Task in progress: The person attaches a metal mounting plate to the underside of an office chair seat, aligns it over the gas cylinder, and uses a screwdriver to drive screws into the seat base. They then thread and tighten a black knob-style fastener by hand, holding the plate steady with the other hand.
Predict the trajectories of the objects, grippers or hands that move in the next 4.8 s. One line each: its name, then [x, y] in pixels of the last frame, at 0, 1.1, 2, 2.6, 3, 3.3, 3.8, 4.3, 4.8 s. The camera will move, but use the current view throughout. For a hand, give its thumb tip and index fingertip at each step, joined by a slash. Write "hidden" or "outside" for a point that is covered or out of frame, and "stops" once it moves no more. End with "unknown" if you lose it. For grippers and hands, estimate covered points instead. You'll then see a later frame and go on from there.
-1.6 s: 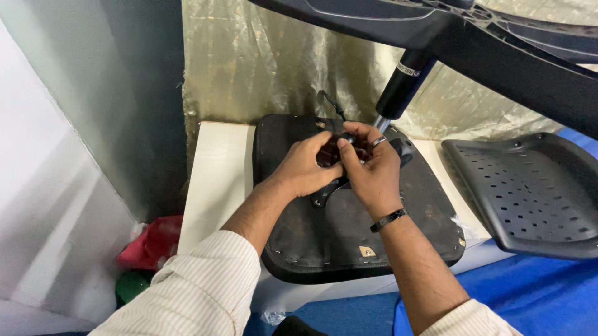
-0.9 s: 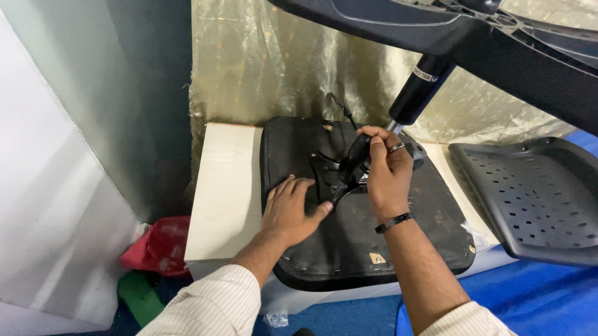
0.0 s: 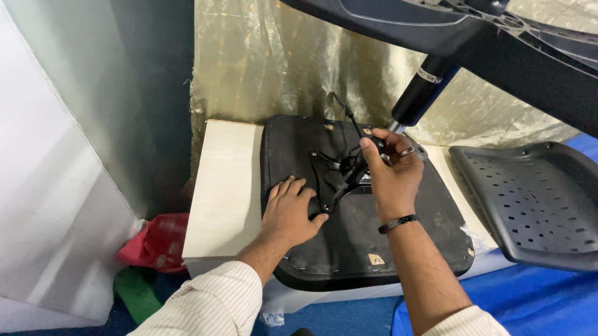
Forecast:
black-handled screwdriver: [354, 172] [354, 173] [352, 169] [352, 172] [353, 172] [360, 173] [367, 169] [363, 173] [362, 172]
right hand: [367, 144]/[374, 135] [378, 139]/[373, 131] [380, 135]/[374, 129] [372, 135]/[374, 130] [367, 136]/[375, 132] [375, 135]/[386, 126] [393, 140]/[400, 130] [383, 146]/[392, 136] [381, 146]/[388, 134]

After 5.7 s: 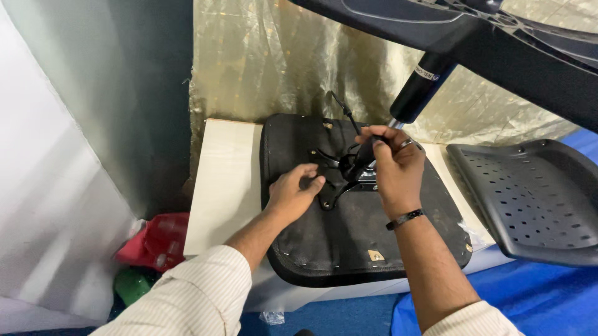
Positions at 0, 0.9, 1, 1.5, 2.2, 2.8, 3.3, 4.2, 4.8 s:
black-handled screwdriver: [361, 162] [359, 155] [361, 154] [356, 156] [356, 155] [362, 162] [365, 165] [370, 182] [366, 209]
left hand: [323, 179]/[316, 165] [358, 172]/[350, 155] [358, 173]/[352, 155] [352, 177]/[350, 162] [351, 181]/[347, 165] [354, 181]/[360, 164] [345, 196]/[346, 168] [318, 212]/[319, 202] [318, 211]/[319, 201]
right hand: [378, 142]/[370, 131] [363, 146]/[368, 135] [367, 146]/[370, 134] [370, 141]/[373, 125] [368, 148]/[370, 133] [379, 148]/[380, 130] [380, 153]/[390, 132] [393, 159]/[405, 158] [388, 198]/[390, 207]

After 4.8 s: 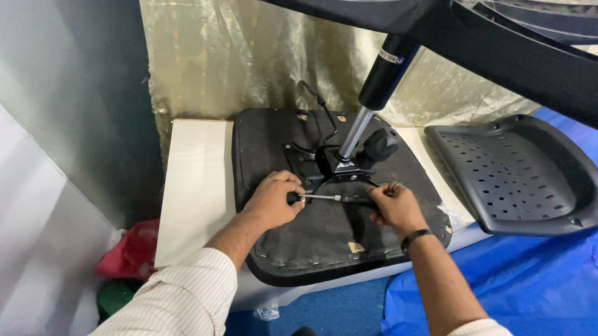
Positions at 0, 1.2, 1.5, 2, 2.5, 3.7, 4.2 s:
black-handled screwdriver: [349, 199] [355, 199] [357, 204] [346, 227] [333, 237] [333, 236] [338, 209]
right hand: [370, 186]/[373, 195] [377, 193]/[382, 192] [383, 193]/[384, 197] [358, 234]/[358, 227] [340, 246]/[336, 225] [339, 246]/[336, 226] [343, 218]/[342, 201]

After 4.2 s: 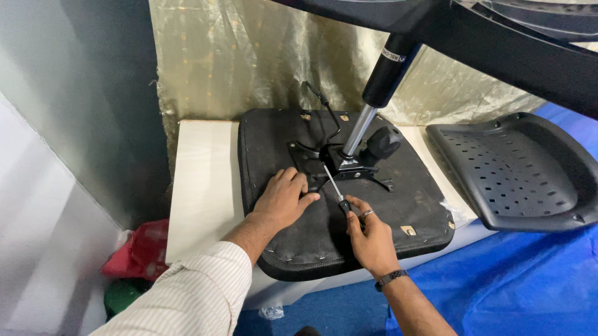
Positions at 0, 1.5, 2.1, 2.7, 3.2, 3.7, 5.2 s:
black-handled screwdriver: [344, 204] [342, 185] stops
left hand: [314, 199]/[303, 190] [314, 201]/[319, 194] [315, 200]/[317, 186] [317, 198]/[307, 193] [314, 199]/[312, 194] [311, 199]/[320, 188] [316, 197]/[306, 192]
right hand: [349, 213]/[349, 197] [346, 194]/[348, 177] [344, 194]/[346, 177] stops

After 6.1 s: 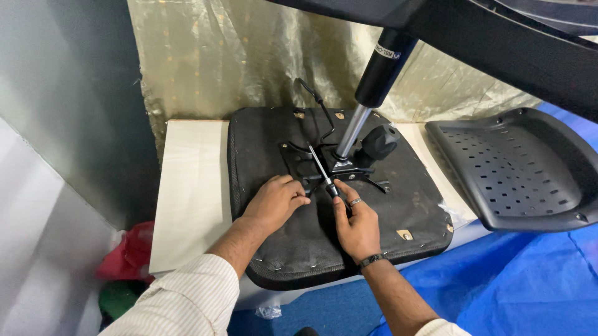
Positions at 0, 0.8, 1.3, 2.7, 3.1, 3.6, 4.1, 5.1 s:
black-handled screwdriver: [332, 189] [300, 186] [268, 187] stops
left hand: [308, 201]/[301, 196] [296, 174]/[291, 193] [271, 158]/[278, 182] stops
right hand: [335, 196]/[338, 179] [306, 206]/[318, 191] [305, 197]/[314, 204] [304, 199]/[307, 197] [296, 203]/[305, 196] [304, 199]/[303, 191] [300, 198]/[307, 195] [305, 199]/[308, 194]

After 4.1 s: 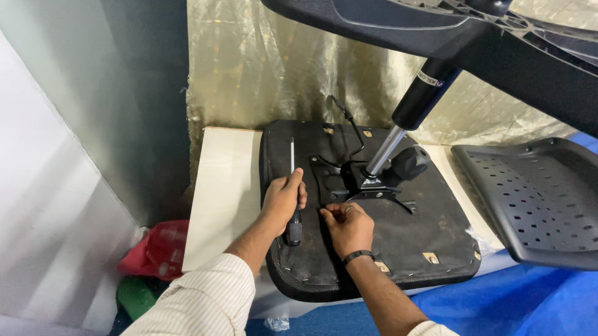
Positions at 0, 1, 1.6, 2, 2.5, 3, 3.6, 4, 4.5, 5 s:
right hand: [323, 210]/[329, 207] [327, 211]/[330, 207] [325, 213]/[330, 206] [330, 214]/[328, 211] [326, 214]/[330, 213] [320, 214]/[329, 210] [327, 216]/[322, 213] [327, 215]/[326, 211] [331, 218]/[327, 216] [337, 220]/[332, 218]

